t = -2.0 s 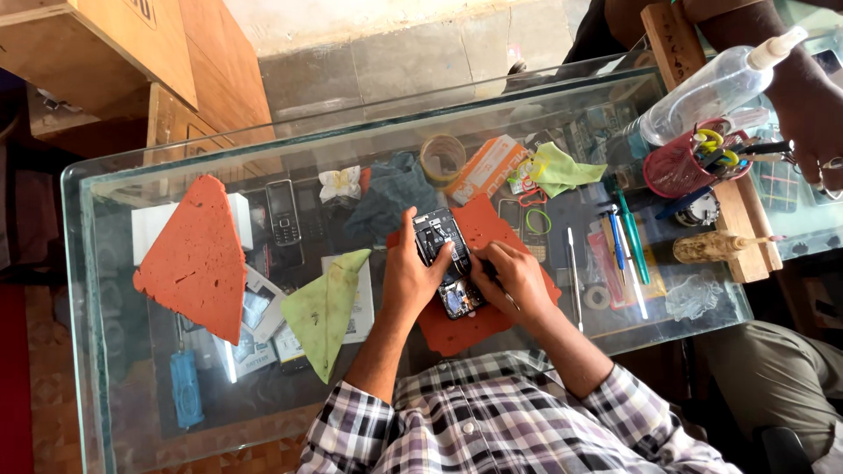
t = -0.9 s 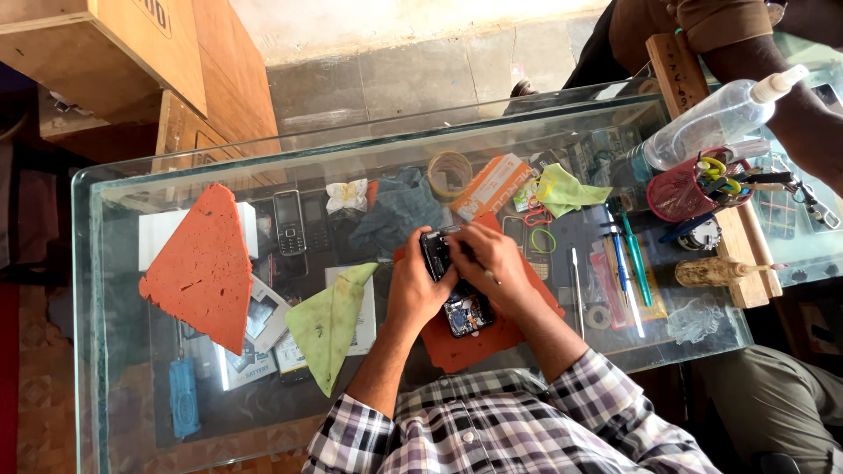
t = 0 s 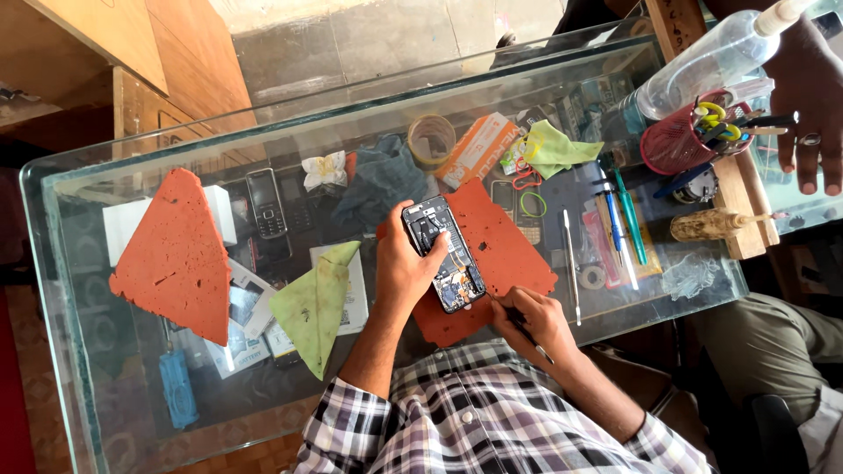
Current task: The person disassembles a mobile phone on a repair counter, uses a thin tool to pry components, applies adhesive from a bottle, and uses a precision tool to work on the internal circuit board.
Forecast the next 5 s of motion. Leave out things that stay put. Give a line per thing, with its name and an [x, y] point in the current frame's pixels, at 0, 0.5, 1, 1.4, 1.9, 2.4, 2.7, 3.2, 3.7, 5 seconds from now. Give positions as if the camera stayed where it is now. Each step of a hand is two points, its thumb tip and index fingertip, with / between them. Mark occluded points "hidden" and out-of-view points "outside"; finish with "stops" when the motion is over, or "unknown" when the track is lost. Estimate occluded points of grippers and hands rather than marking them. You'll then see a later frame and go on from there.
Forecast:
thin black precision tool: [523, 329] [521, 328] [515, 326] [509, 316] [500, 298] [497, 288] [481, 251] [468, 231] [446, 235] [518, 331]
right hand: [495, 305]/[506, 310] [495, 303]/[503, 305] [493, 304]/[495, 296] [487, 295]/[490, 291] [478, 279]/[482, 275] [475, 273]/[478, 269] [458, 237]/[460, 228] [441, 216]/[446, 211] [416, 235]/[417, 222] [490, 311]/[503, 315]

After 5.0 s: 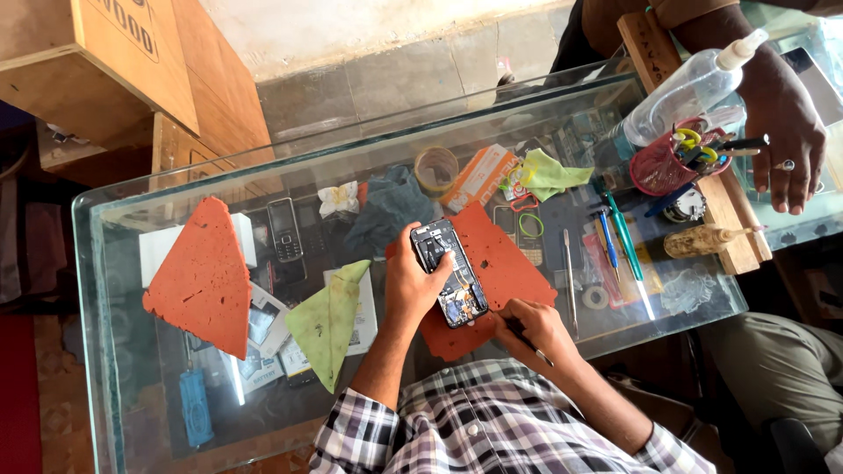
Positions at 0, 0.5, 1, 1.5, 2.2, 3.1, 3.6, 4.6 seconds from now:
thin black precision tool: [526, 340] [482, 252] [460, 258] [467, 254] [529, 342] [511, 316] [488, 265] [503, 286]
right hand: [497, 321]/[510, 325] [457, 237]/[471, 239] [428, 257]/[429, 246] [438, 242]/[442, 237] [500, 323]/[510, 326] [483, 299]/[496, 300] [463, 250]/[473, 250] [475, 273]/[491, 275]

